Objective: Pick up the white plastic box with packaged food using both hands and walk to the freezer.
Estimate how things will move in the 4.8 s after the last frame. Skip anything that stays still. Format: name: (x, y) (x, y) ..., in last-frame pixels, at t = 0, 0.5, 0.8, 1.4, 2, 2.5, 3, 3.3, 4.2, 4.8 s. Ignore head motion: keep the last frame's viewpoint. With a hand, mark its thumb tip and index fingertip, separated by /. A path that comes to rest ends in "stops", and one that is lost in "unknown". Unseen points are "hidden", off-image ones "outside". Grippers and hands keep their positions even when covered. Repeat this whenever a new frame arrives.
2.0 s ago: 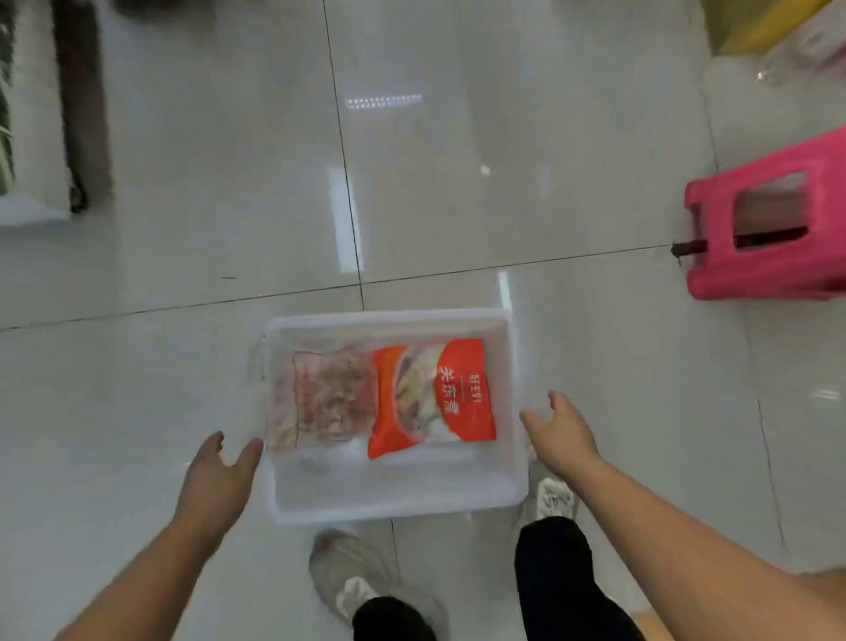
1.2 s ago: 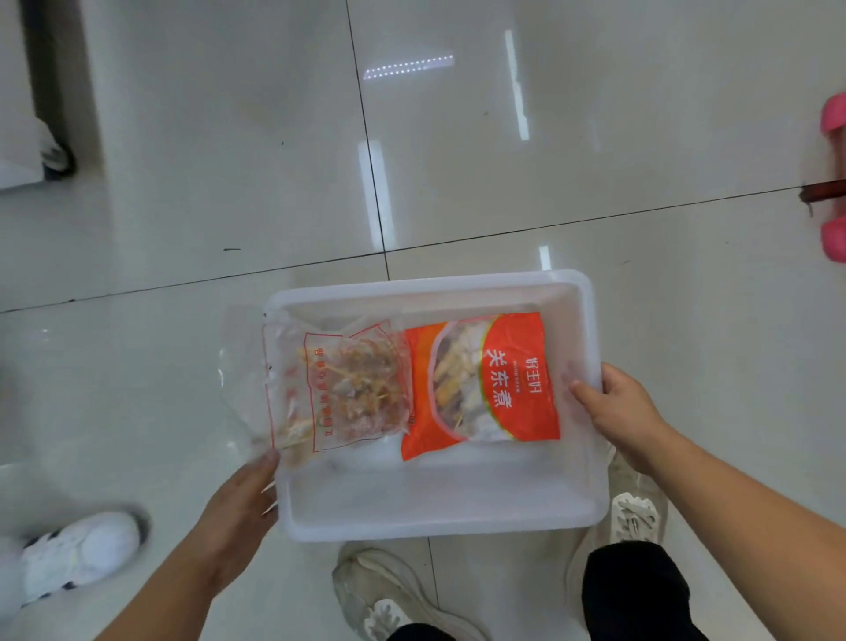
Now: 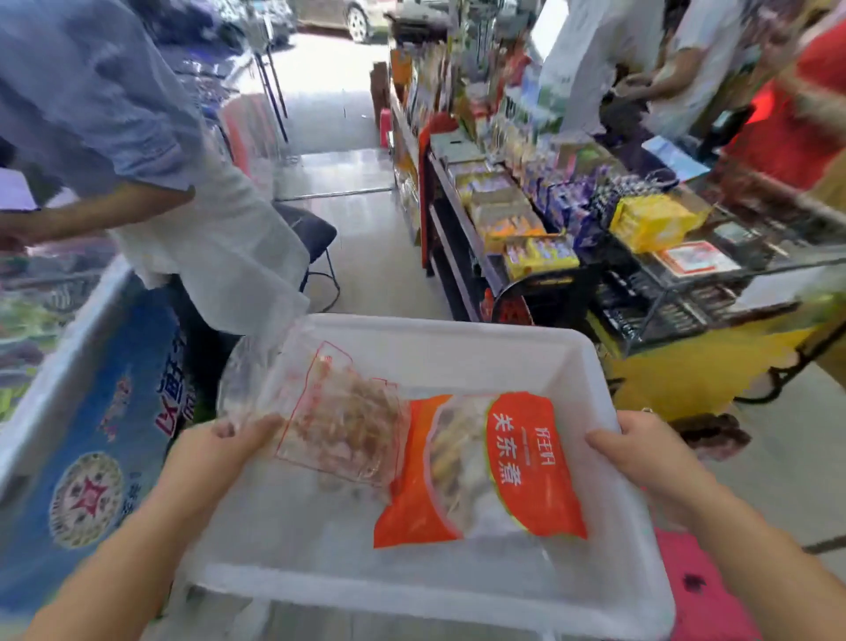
white plastic box: (430, 469) (452, 243) (439, 179) (379, 117) (357, 90) (340, 78) (340, 63) (333, 61) (303, 64) (295, 100)
clear bag of meat skewers: (337, 416) (359, 224) (364, 182) (323, 122) (314, 100) (304, 91) (305, 79) (301, 77) (282, 95) (293, 143)
orange oden food bag: (478, 467) (486, 261) (473, 196) (401, 131) (376, 101) (355, 86) (353, 69) (344, 66) (310, 66) (295, 105)
left hand: (279, 413)/(253, 444) (316, 189)/(299, 225) (324, 156)/(312, 183) (296, 92)/(288, 112) (294, 73)/(289, 88) (287, 63)/(278, 81) (294, 51)/(288, 61) (290, 54)/(287, 61) (273, 68)/(274, 73) (284, 109)/(286, 108)
right hand: (589, 437)/(587, 449) (575, 219)/(583, 230) (541, 153)/(546, 158) (447, 105)/(451, 109) (410, 82)/(411, 86) (383, 67)/(385, 72) (376, 57)/(376, 60) (367, 55)/(366, 57) (322, 56)/(323, 58) (299, 96)/(297, 97)

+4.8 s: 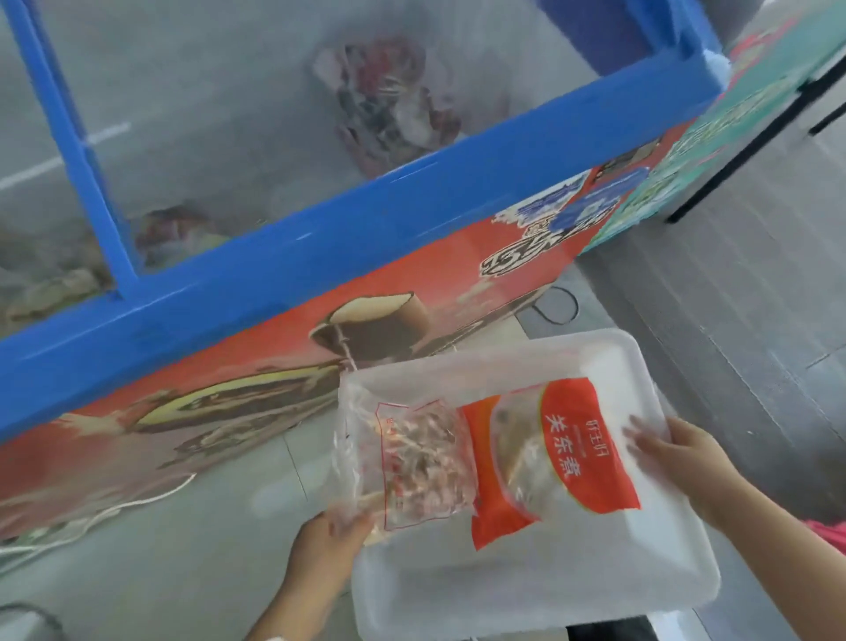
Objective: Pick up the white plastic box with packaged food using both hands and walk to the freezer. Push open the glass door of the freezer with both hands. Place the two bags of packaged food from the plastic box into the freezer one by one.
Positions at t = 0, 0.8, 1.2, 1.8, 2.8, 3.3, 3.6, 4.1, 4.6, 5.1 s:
white plastic box: (522, 496) (492, 413) (490, 397) (485, 357) stops
clear bag of meat skewers: (416, 463) (446, 420) hidden hidden (440, 415) (440, 415) (440, 415) (440, 415) (442, 420) (436, 417)
orange oden food bag: (545, 453) (507, 396) (506, 390) (503, 379) stops
sliding glass freezer door: (344, 99) (344, 99) (344, 99) (344, 99) (97, 91) (32, 125) (98, 89) stops
left hand: (375, 513)/(370, 533) (441, 455)/(436, 449) unknown
right hand: (632, 436)/(628, 425) (549, 377)/(546, 371) unknown

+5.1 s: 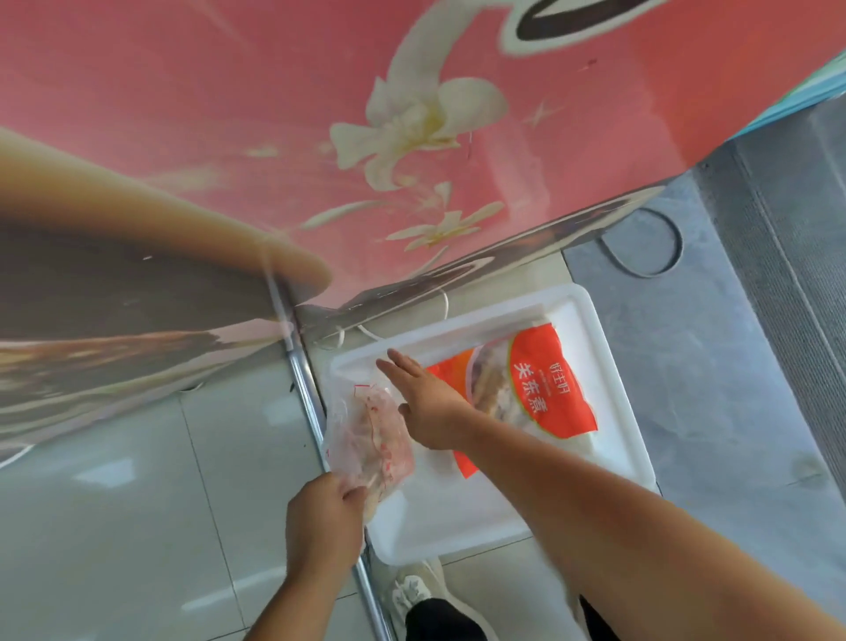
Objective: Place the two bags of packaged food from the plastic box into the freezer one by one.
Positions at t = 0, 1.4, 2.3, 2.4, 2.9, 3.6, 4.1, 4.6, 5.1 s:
clear bag of meat skewers: (370, 439) hidden outside outside outside hidden hidden hidden hidden
orange oden food bag: (512, 393) (512, 393) (512, 393) (512, 393) (512, 393) (512, 393) (486, 429) (498, 401) (468, 430)

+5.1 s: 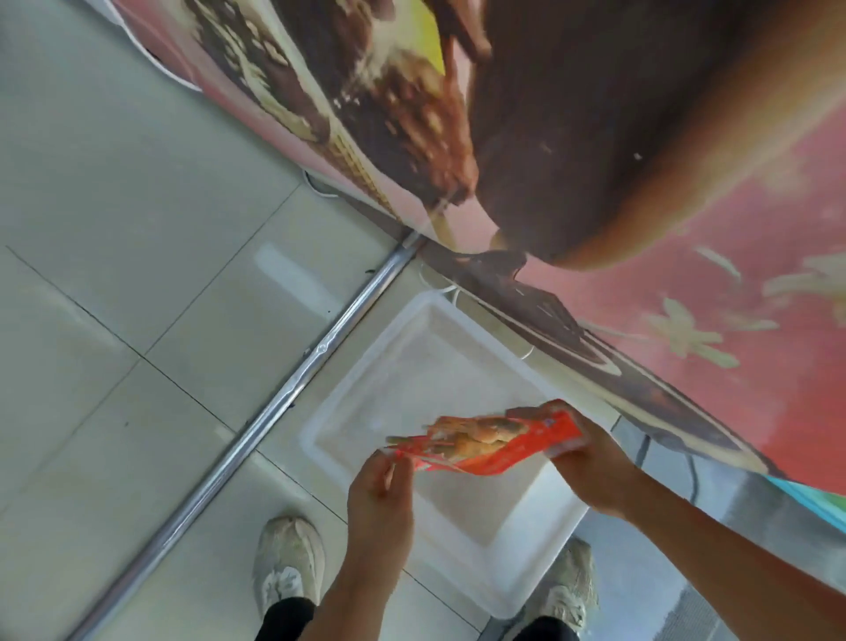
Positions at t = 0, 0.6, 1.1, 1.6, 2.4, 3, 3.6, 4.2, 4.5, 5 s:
orange oden food bag: (482, 443) hidden hidden outside outside outside stops

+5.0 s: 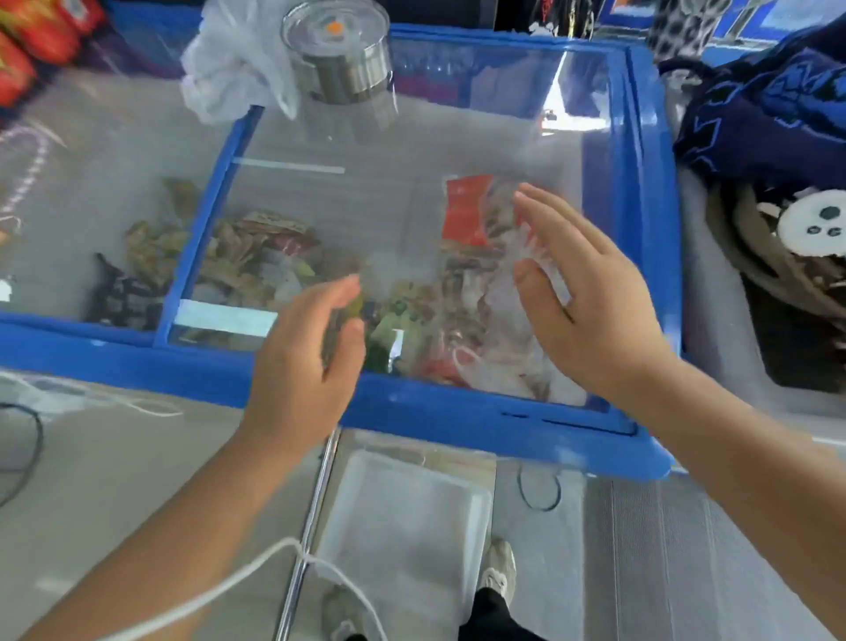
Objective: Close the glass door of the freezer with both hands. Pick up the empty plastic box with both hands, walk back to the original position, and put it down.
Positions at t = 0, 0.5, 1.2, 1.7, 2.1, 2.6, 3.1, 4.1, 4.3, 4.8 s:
white plastic box: (403, 539) (403, 539) (403, 525) (282, 578) outside outside outside outside outside outside
left hand: (352, 316)/(355, 282) (292, 567)/(270, 549) (335, 520)/(330, 520) outside outside outside outside outside outside outside
right hand: (524, 255)/(519, 192) (430, 562)/(446, 535) (464, 551)/(473, 548) (364, 541)/(370, 544) (116, 574)/(130, 562) outside outside outside outside outside

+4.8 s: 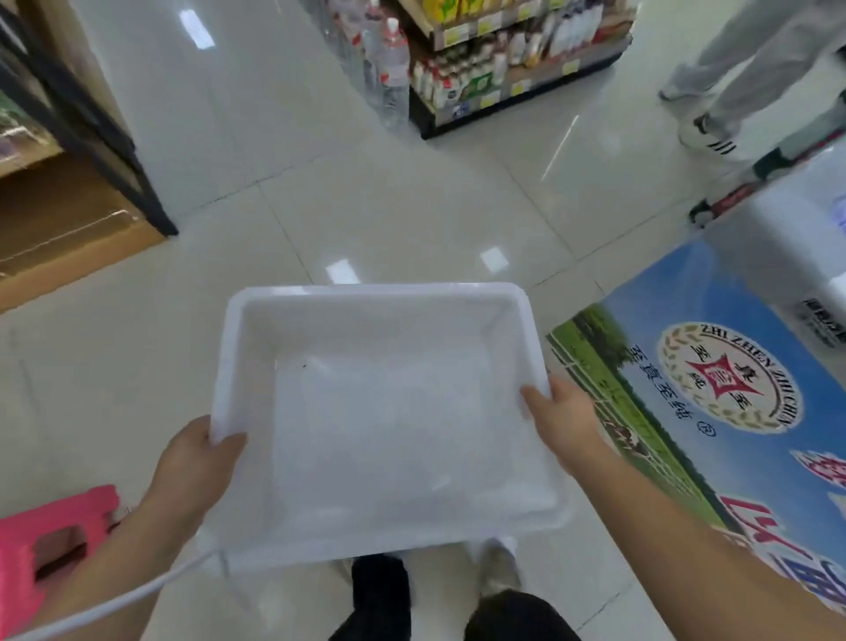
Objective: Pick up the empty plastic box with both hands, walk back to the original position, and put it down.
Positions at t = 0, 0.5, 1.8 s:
white plastic box: (386, 420) (433, 266) (464, 320)
left hand: (238, 439)/(241, 441) (361, 207)/(360, 207) (495, 266)/(519, 269)
right hand: (527, 386)/(524, 385) (514, 331)/(507, 335) (411, 359)/(408, 354)

